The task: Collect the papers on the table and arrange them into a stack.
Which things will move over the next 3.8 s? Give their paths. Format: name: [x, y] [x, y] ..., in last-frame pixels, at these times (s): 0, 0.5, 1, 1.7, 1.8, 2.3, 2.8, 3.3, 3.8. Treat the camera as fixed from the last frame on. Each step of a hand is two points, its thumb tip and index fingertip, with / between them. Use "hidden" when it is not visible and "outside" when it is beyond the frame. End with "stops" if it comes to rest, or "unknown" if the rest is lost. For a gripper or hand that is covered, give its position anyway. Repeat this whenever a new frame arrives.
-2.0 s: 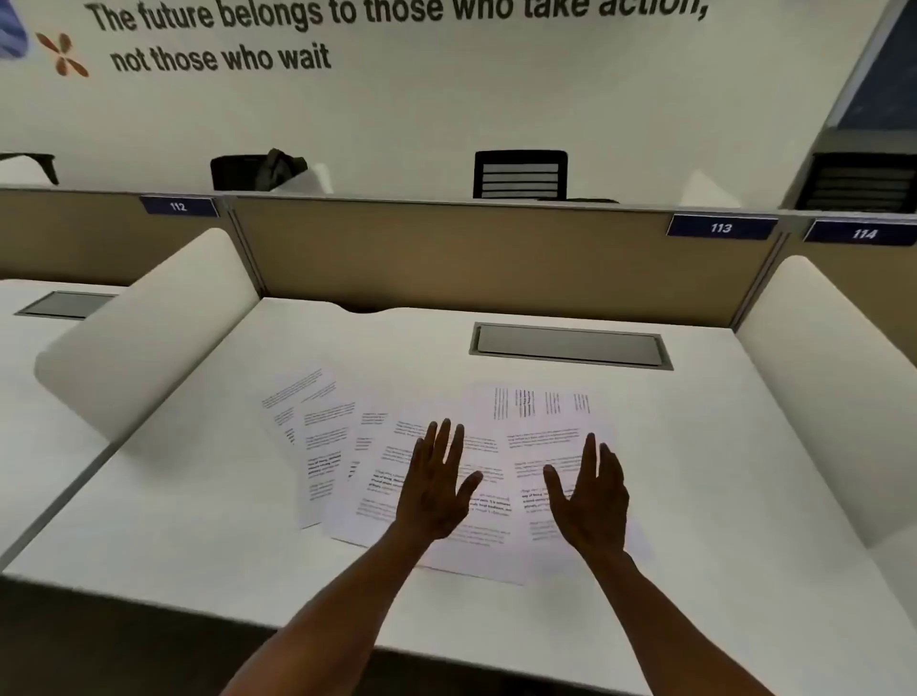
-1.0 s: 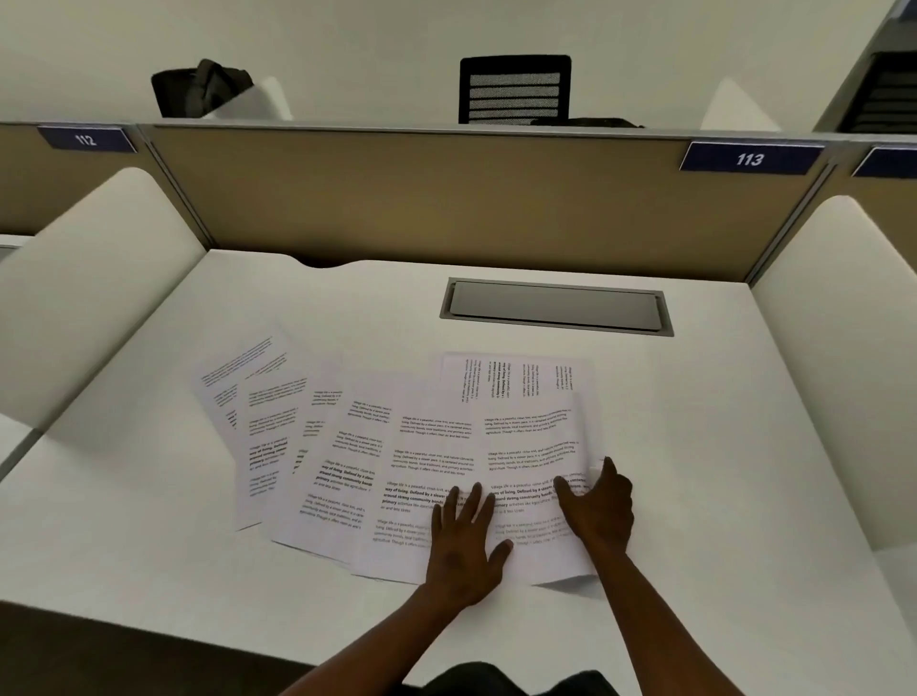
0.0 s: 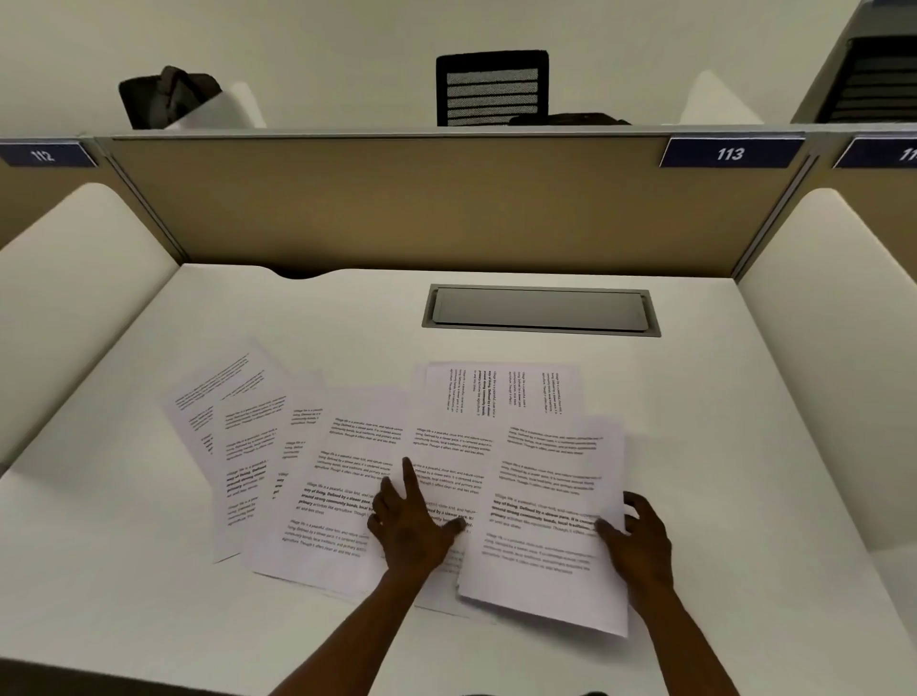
stack of printed papers: [547, 517] [510, 518] [531, 518] [601, 499] [610, 502] [573, 494] [573, 490] [560, 485] [563, 484]
printed paper sheet: [502, 393] [502, 393] [502, 393] [502, 393] [511, 409] [508, 409] [505, 410] [497, 420] [493, 428]
left hand: [466, 516]/[399, 461] [445, 479]/[410, 465] [491, 509]/[478, 447] [504, 427]/[491, 400] [494, 401]/[487, 370] [506, 387]/[510, 345] [515, 392]/[508, 339] [516, 401]/[510, 372] [524, 408]/[518, 379]
right hand: [597, 522]/[613, 496] [553, 522]/[570, 493] [558, 514]/[580, 492] [617, 528]/[632, 503] [626, 532]/[643, 510] [597, 515]/[614, 500] [594, 511]/[614, 499] [584, 505]/[604, 492] [581, 503]/[606, 492]

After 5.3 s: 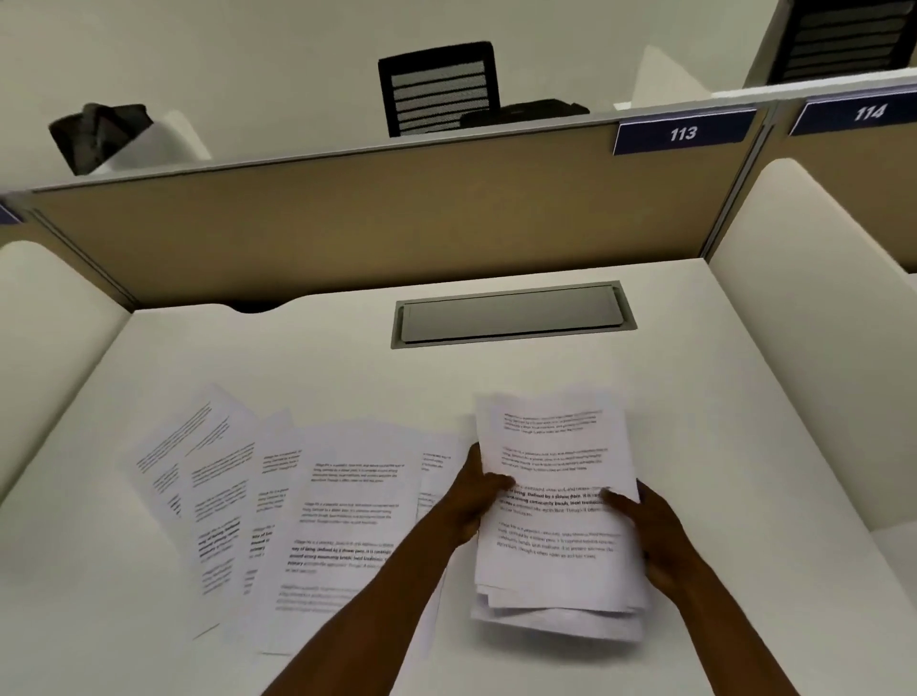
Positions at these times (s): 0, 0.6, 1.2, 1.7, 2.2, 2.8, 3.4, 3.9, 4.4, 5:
stack of printed papers: [556, 509] [524, 514] [504, 506] [480, 515] [472, 524] [442, 558] [403, 570] [412, 569] [414, 562] [417, 560]
printed paper sheet: [341, 534] [341, 534] [353, 536] [342, 545] [347, 545] [356, 559] hidden hidden hidden hidden
printed paper sheet: [269, 502] [269, 502] [269, 502] [281, 480] [295, 484] [325, 479] hidden hidden hidden hidden
left hand: [515, 483]/[504, 444] [467, 477]/[406, 441] [329, 540]/[242, 521] [317, 549]/[220, 527] [294, 546]/[285, 528] [365, 538]/[353, 510] [371, 571]/[352, 538] [379, 569]/[358, 533] [384, 561]/[361, 525] [386, 559]/[368, 523]
right hand: [595, 496]/[596, 476] [565, 513]/[572, 473] [540, 505]/[545, 469] [519, 515]/[522, 479] [514, 533]/[514, 499] [486, 556]/[495, 514] [460, 558]/[462, 521] [470, 524]/[473, 515] [461, 527]/[499, 455] [474, 536]/[480, 496]

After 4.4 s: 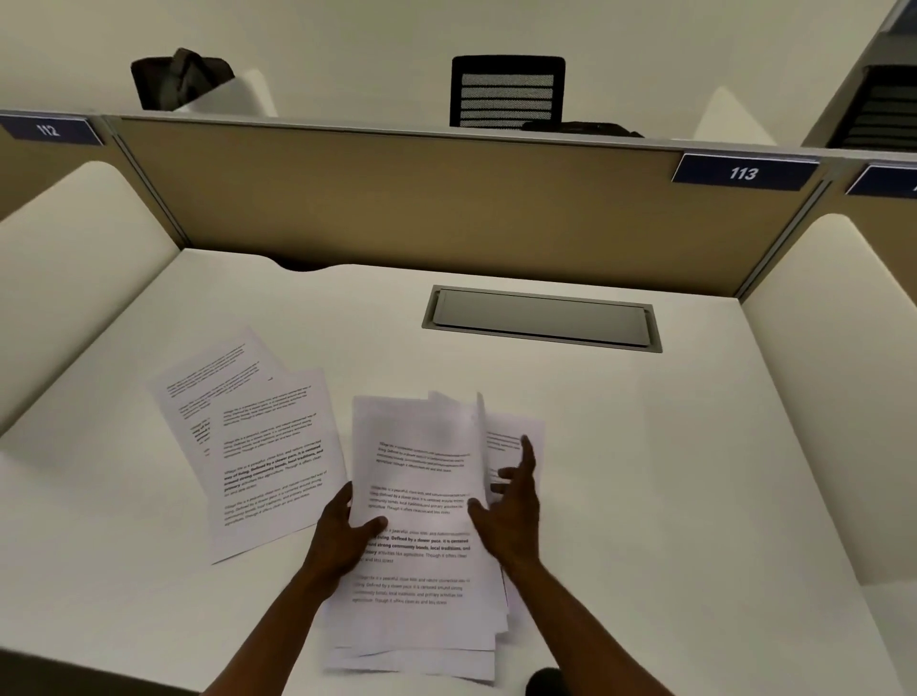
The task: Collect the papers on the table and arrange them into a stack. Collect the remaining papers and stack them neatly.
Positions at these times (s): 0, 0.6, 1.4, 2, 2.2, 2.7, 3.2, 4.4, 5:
stack of printed papers: [418, 524] [422, 520] [427, 524] [443, 531] [448, 533] [456, 539] [456, 520] [447, 459] [430, 512]
left hand: [389, 518]/[372, 481] [392, 515]/[380, 480] [389, 524]/[371, 485] [394, 508]/[386, 453] [399, 524]/[397, 467] [415, 529]/[406, 479] [408, 494]/[402, 461] [411, 452]/[398, 435] [278, 504]/[214, 503]
right hand: [469, 499]/[516, 439] [482, 508]/[492, 473] [487, 484]/[512, 427] [520, 505]/[535, 457] [529, 503]/[522, 468] [481, 485]/[501, 460] [495, 487]/[497, 476] [488, 455]/[493, 425] [497, 500]/[532, 459]

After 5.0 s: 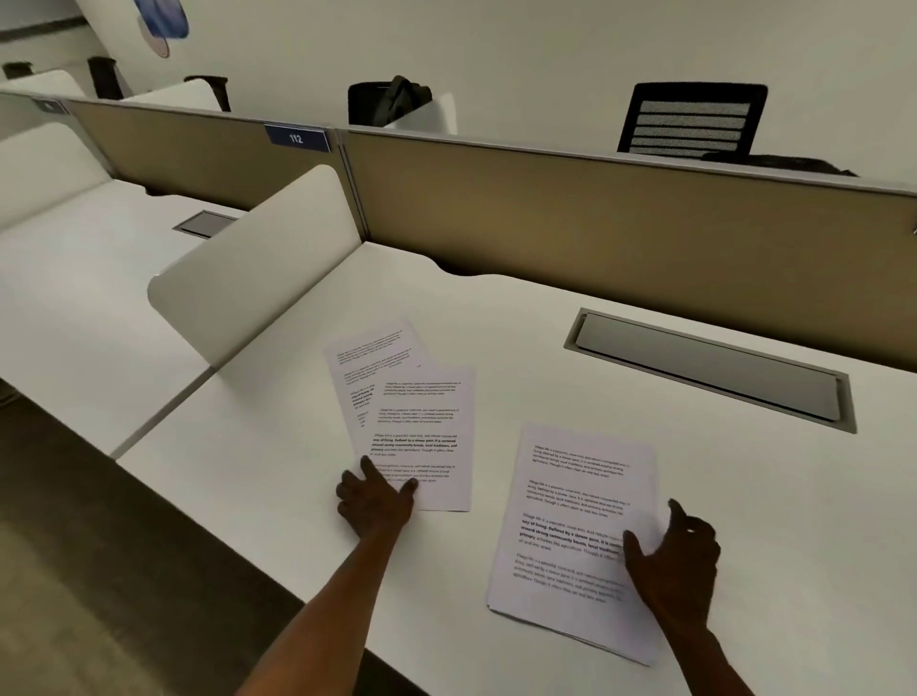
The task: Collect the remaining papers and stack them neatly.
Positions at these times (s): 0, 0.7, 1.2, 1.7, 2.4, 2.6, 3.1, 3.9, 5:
printed paper sheet: [421, 436] [419, 429] [553, 474] [555, 486] [555, 486] [555, 486] hidden hidden hidden
printed paper sheet: [372, 366] [372, 366] [372, 366] [383, 379] [398, 402] [443, 423] [551, 497] [565, 508] [571, 518]
left hand: [413, 479]/[363, 462] [415, 462]/[406, 433] [390, 430]/[385, 400] [387, 453]/[393, 428] [386, 465]/[392, 442] [408, 443]/[393, 423] [507, 515]/[494, 482] [538, 505]/[506, 491] [531, 543]/[506, 503]
right hand: [625, 542]/[672, 512] [465, 457]/[471, 462] [595, 528]/[617, 517] [451, 438]/[485, 418] [424, 423]/[436, 412] [467, 441]/[486, 416] [591, 549]/[631, 539] [613, 519]/[642, 536] [611, 521]/[635, 506]

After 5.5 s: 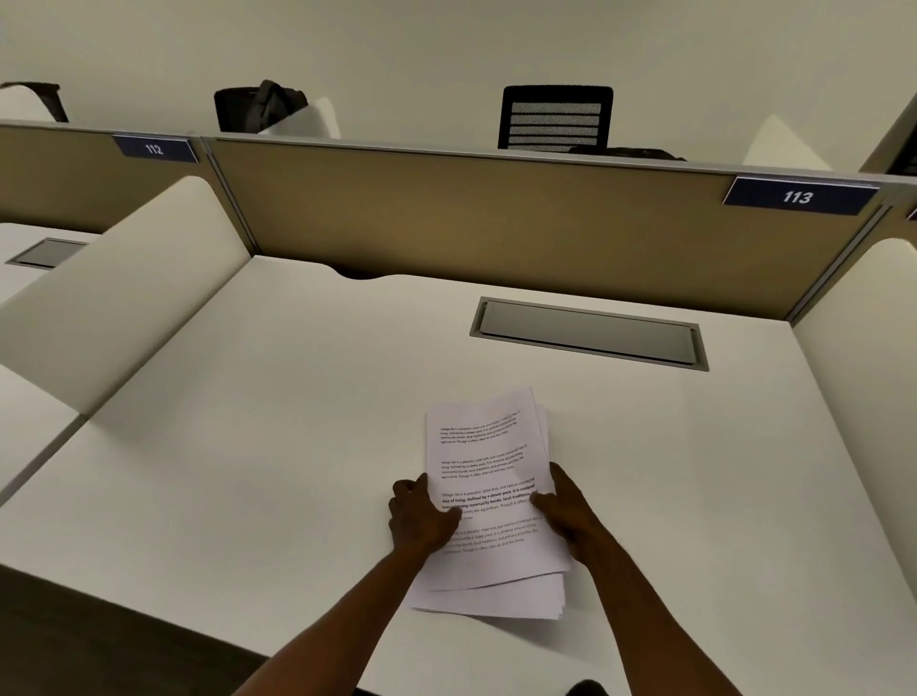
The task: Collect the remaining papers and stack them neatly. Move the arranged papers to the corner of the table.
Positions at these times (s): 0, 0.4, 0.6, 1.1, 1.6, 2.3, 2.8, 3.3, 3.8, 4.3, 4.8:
stack of printed papers: [490, 505] [505, 432] [518, 409] [526, 439] [519, 439] [486, 432] [496, 443] [498, 463] [491, 458] [480, 415] [474, 444]
left hand: [461, 505]/[421, 473] [467, 430]/[462, 407] [473, 416]/[467, 395] [472, 434]/[467, 410] [466, 448]/[463, 417] [441, 372]/[443, 377] [413, 427]/[416, 419] [419, 459]/[421, 442] [468, 414]/[455, 357] [429, 400]/[436, 391] [431, 431]/[436, 421]
right hand: [532, 495]/[538, 462] [559, 452]/[569, 415] [571, 435]/[581, 395] [562, 456]/[569, 435] [552, 466]/[558, 444] [563, 442]/[565, 422] [563, 457]/[570, 438] [557, 479]/[564, 461] [565, 433]/[551, 410] [547, 447]/[548, 388] [521, 448]/[521, 425]

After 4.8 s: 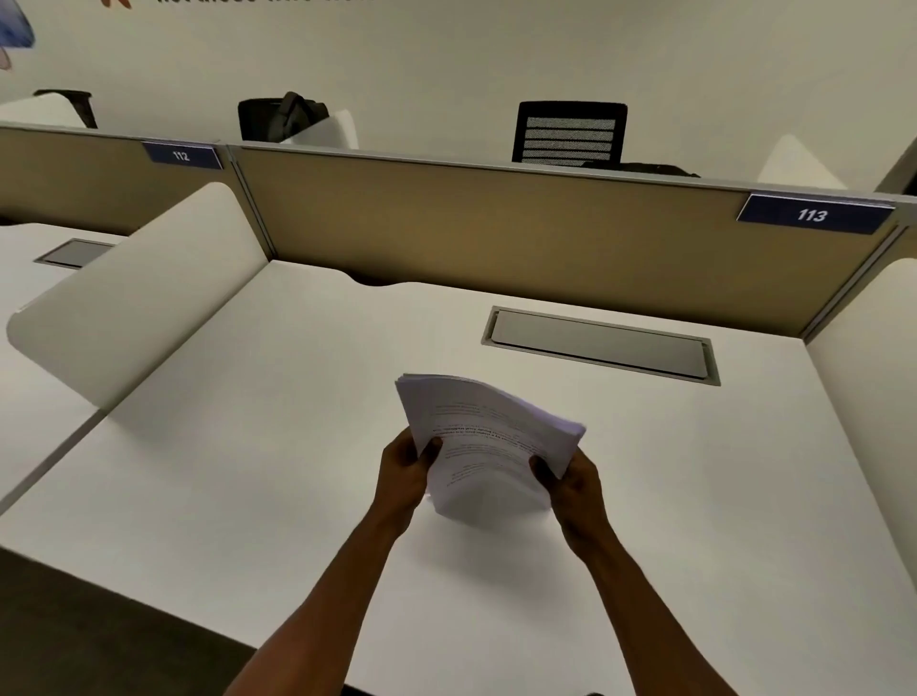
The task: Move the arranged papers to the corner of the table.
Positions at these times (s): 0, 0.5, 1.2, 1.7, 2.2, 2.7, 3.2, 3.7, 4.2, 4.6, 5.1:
stack of printed papers: [490, 448] [500, 439] [482, 440] [458, 435] [451, 452] [457, 450] [449, 426] [347, 387] [258, 258] [263, 292] [273, 298]
left hand: [443, 436]/[448, 426] [443, 439]/[448, 425] [446, 380]/[440, 332] [374, 392]/[381, 385] [378, 447]/[381, 430] [386, 450]/[388, 435] [359, 404]/[317, 363] [279, 349]/[296, 357] [210, 239]/[214, 246] [229, 285]/[227, 275] [245, 292]/[240, 280]
right hand: [532, 456]/[533, 432] [533, 465]/[539, 441] [531, 429]/[519, 415] [530, 458]/[528, 426] [500, 475]/[510, 459] [510, 477]/[519, 459] [495, 417]/[491, 400] [442, 269]/[399, 303] [279, 251]/[295, 235] [281, 281]/[297, 273] [295, 288]/[317, 272]

